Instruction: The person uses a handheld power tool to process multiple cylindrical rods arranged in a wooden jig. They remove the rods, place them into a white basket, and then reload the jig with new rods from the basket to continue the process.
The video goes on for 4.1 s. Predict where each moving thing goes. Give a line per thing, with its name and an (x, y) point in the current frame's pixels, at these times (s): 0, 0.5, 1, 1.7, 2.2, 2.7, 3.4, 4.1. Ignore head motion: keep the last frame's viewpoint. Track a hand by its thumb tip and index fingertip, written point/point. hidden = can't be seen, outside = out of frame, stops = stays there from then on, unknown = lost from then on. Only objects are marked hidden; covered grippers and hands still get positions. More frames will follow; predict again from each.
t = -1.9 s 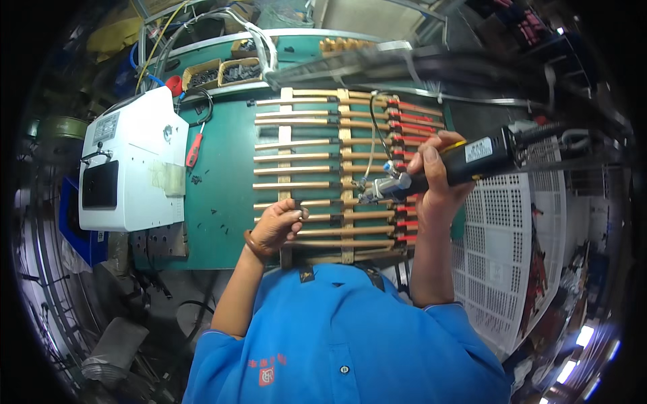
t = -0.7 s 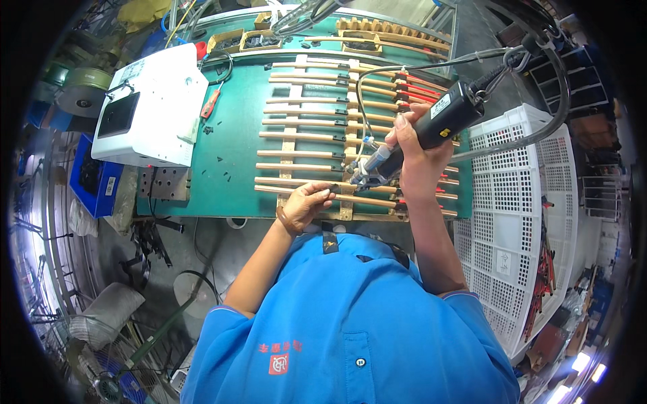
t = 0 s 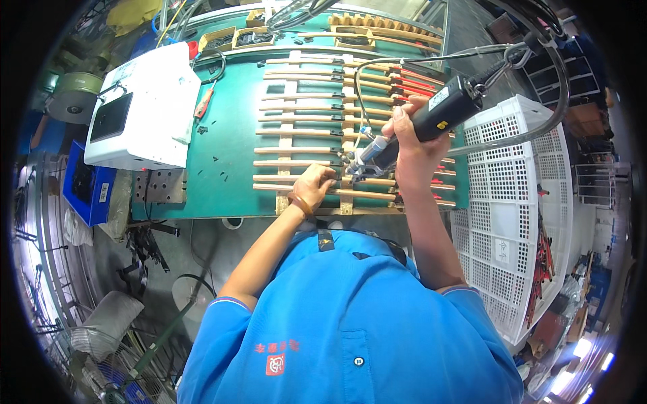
black electric screwdriver: (420, 126) (411, 127) (403, 133) (399, 141) (392, 147) (394, 135) (434, 133) (430, 142)
left hand: (333, 184)/(333, 172) (334, 185)/(335, 177) (334, 187)/(336, 177) (333, 187)/(335, 178) (333, 186)/(333, 178) (333, 182)/(334, 172) (324, 191)/(324, 177) (319, 193)/(322, 189)
right hand: (397, 113)/(411, 99) (386, 115)/(402, 101) (378, 122)/(396, 110) (372, 131)/(389, 118) (359, 140)/(375, 127) (370, 123)/(382, 112) (407, 122)/(419, 106) (404, 131)/(418, 117)

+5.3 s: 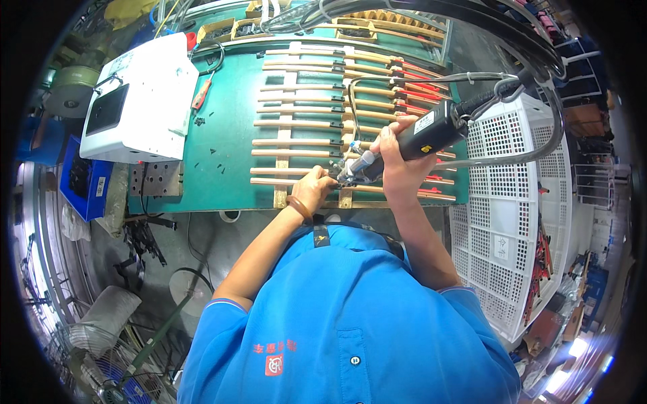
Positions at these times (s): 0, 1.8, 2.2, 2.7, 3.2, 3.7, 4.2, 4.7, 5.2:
black electric screwdriver: (412, 141) (378, 146) (467, 96) (433, 100) (429, 59) (404, 2) outside outside (376, 1)
small black plastic clip: hidden hidden hidden (214, 161) (213, 136) stops
left hand: (326, 190)/(333, 184) (330, 186)/(330, 172) (288, 173)/(285, 157) (223, 163)/(213, 154) (252, 117)/(246, 102) (326, 63)/(326, 56) (330, 66)/(330, 65) (331, 64)/(329, 58) (332, 67)/(330, 59)
right hand: (382, 133)/(399, 118) (347, 149)/(359, 135) (441, 75)/(452, 61) (424, 78)/(432, 64) (408, 43)/(417, 29) (380, 1)/outside outside outside outside

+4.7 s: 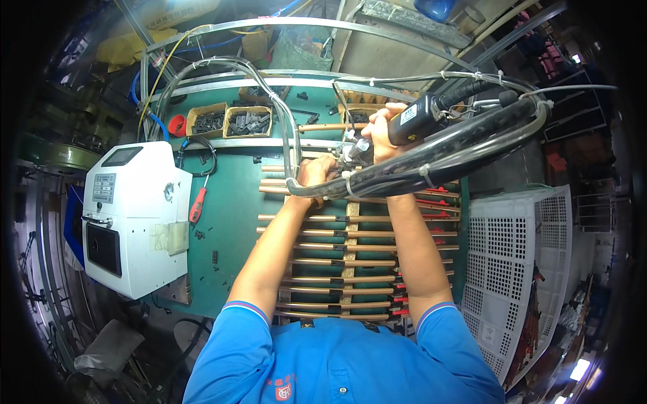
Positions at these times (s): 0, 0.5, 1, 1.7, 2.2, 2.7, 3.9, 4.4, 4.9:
black electric screwdriver: (402, 127) (397, 132) (386, 132) (426, 131) (409, 149) (402, 157) (407, 147) (416, 159) (411, 157)
left hand: (337, 175)/(336, 167) (338, 177)/(337, 167) (326, 173)/(327, 166) (338, 186)/(338, 178) (335, 185)/(338, 181) (334, 189)/(335, 183) (331, 190)/(333, 182) (335, 200)/(337, 189) (334, 194)/(333, 185)
right hand: (377, 122)/(390, 107) (372, 126)/(384, 114) (358, 131)/(372, 121) (393, 127)/(405, 119) (386, 140)/(393, 131) (379, 148)/(390, 139) (387, 146)/(395, 130) (393, 155)/(408, 142) (376, 162)/(399, 145)

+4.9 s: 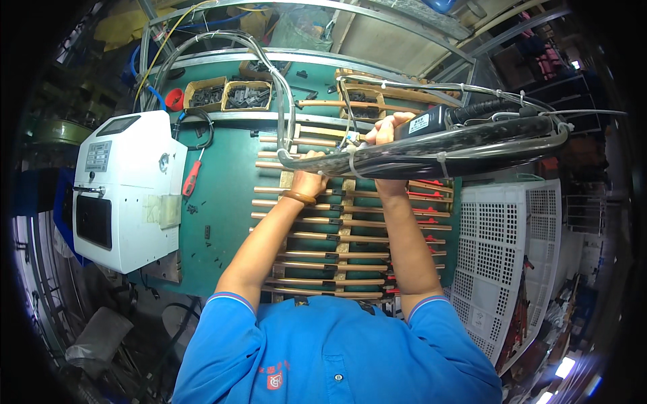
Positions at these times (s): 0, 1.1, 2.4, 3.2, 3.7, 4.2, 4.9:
black electric screwdriver: (407, 130) (385, 126) (391, 135) (390, 140) (383, 151) (434, 145) (424, 170)
left hand: (328, 170)/(326, 161) (300, 169)/(303, 163) (305, 165)/(308, 163) (305, 168)/(306, 164) (311, 170)/(310, 165) (311, 170)/(308, 166) (332, 192)/(332, 183)
right hand: (373, 134)/(395, 119) (352, 129)/(359, 125) (361, 137)/(373, 118) (357, 142)/(368, 123) (354, 142)/(363, 140) (413, 122)/(430, 106) (407, 151)/(426, 138)

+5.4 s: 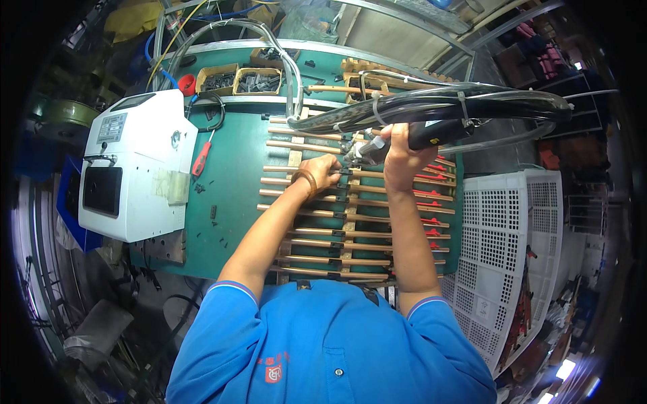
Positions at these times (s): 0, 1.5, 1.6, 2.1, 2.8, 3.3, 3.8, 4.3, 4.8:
black electric screwdriver: (412, 139) (399, 122) (415, 106) (444, 139) (413, 150) (399, 158) (382, 170) (441, 158) (417, 174)
left hand: (339, 176)/(335, 166) (323, 173)/(323, 166) (322, 173)/(321, 165) (335, 187)/(334, 178) (336, 189)/(335, 180) (334, 189)/(333, 181) (319, 186)/(321, 181) (330, 204)/(332, 192) (335, 201)/(334, 194)
right hand: (393, 120)/(411, 110) (371, 113)/(390, 95) (388, 93)/(405, 74) (427, 122)/(447, 104) (389, 137)/(407, 125) (373, 145)/(386, 137) (357, 155)/(364, 160) (425, 139)/(442, 125) (391, 158)/(411, 151)

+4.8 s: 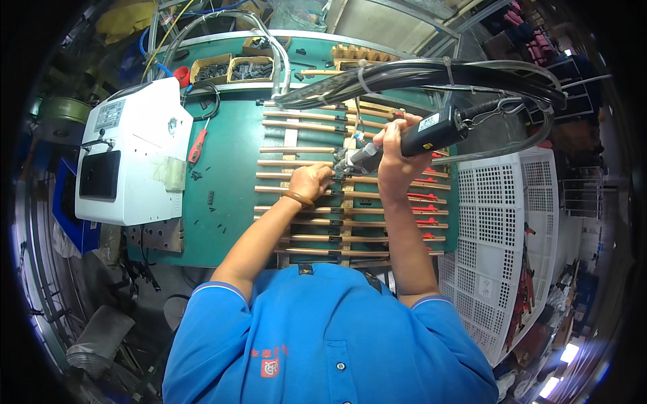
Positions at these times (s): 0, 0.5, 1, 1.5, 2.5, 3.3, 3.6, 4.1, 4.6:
black electric screwdriver: (412, 139) (402, 143) (388, 149) (380, 150) (377, 183) (386, 162) (396, 142) (440, 160) (408, 146)
left hand: (332, 181)/(331, 174) (332, 182)/(330, 176) (328, 183)/(327, 176) (307, 181)/(309, 175) (306, 178)/(308, 174) (308, 179)/(309, 174) (307, 177)/(309, 172) (321, 183)/(325, 170) (333, 181)/(331, 174)
right hand: (387, 125)/(405, 117) (374, 132)/(395, 120) (367, 136)/(376, 130) (348, 143)/(357, 137) (359, 174)/(369, 160) (365, 151)/(378, 144) (374, 137)/(397, 111) (444, 144)/(449, 118) (389, 134)/(407, 116)

